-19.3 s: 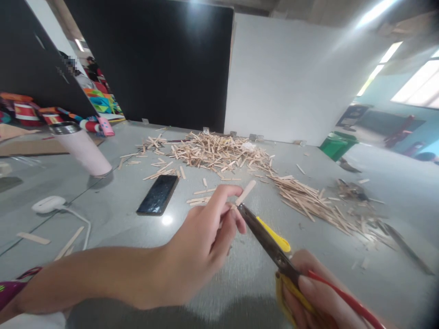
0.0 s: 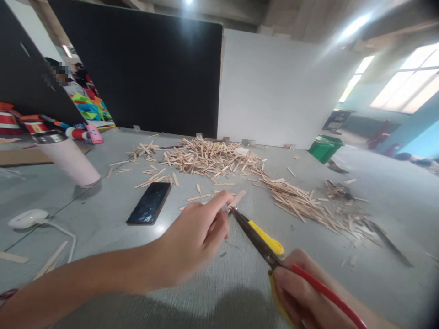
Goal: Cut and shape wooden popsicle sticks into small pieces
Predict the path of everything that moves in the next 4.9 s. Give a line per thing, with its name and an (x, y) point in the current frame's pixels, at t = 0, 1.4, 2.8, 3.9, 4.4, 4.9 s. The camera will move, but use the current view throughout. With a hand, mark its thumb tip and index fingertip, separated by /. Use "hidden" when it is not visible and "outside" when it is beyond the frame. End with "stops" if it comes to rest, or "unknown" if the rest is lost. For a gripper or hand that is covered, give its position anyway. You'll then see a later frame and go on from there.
scissors with red and yellow handles: hidden (274, 247) hidden hidden (279, 272) (278, 271)
left hand: (229, 217)/(230, 221) (226, 208)/(236, 209) (235, 220)/(247, 213) (228, 220)/(244, 212) (230, 220)/(243, 222) (230, 221)/(243, 222)

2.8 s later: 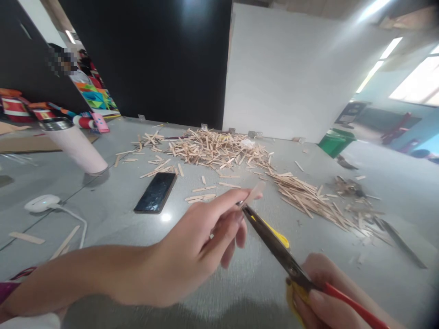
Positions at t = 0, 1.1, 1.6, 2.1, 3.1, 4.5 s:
left hand: (244, 213)/(256, 207) (237, 213)/(253, 205) (239, 213)/(252, 215) (239, 214)/(252, 216) (234, 214)/(248, 206) (238, 212)/(248, 213)

